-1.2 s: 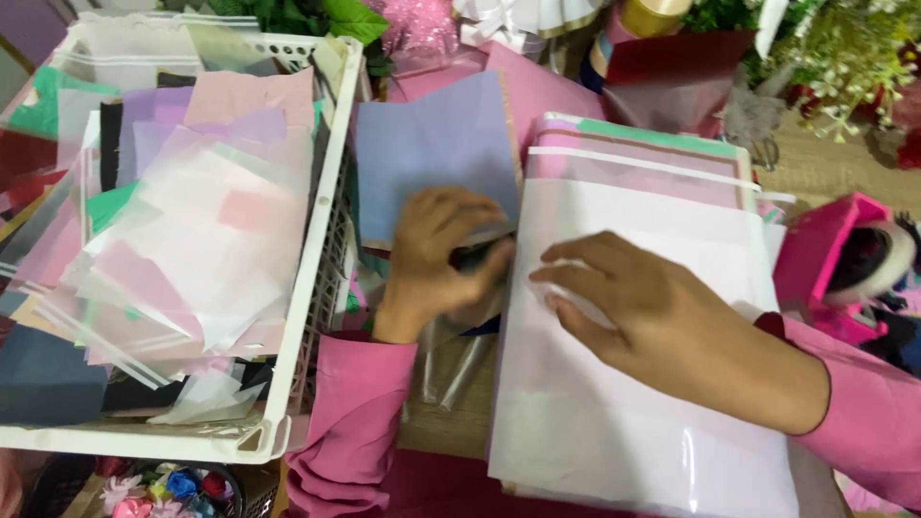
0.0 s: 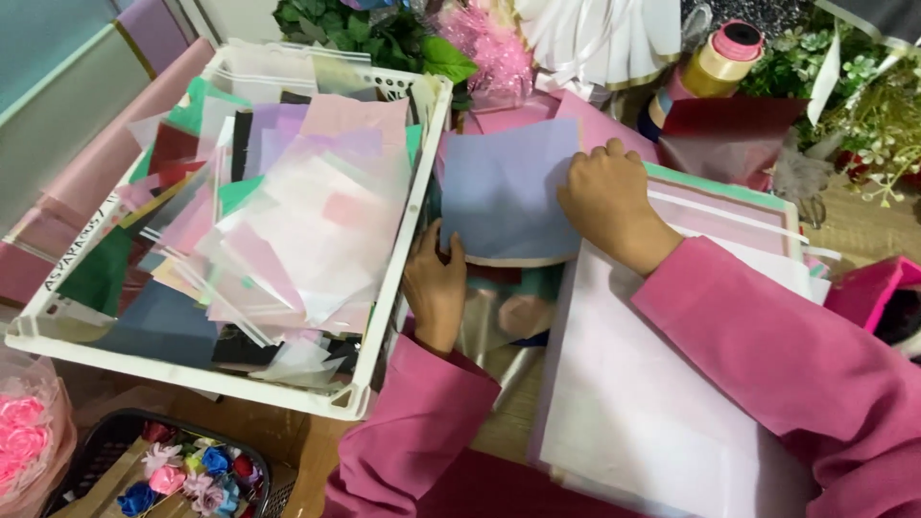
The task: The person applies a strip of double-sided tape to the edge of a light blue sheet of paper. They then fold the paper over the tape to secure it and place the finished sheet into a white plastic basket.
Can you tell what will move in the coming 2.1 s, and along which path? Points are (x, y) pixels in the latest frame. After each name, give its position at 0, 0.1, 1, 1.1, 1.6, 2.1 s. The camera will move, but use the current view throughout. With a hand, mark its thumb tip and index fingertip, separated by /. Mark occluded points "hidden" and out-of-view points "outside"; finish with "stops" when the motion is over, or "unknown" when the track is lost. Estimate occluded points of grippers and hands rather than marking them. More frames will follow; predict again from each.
light blue paper sheet with gold edge: (512, 193) (514, 196) (515, 227) (518, 232) (518, 236) (398, 213)
left hand: (452, 236)/(439, 223) (453, 236)/(443, 223) (462, 279)/(460, 279) (471, 290)/(466, 294) (440, 334)/(422, 360) (294, 320)/(290, 318)
right hand: (564, 189)/(586, 176) (567, 188)/(591, 169) (570, 188)/(580, 198) (574, 179)/(580, 192) (603, 162)/(602, 160) (502, 196)/(513, 184)

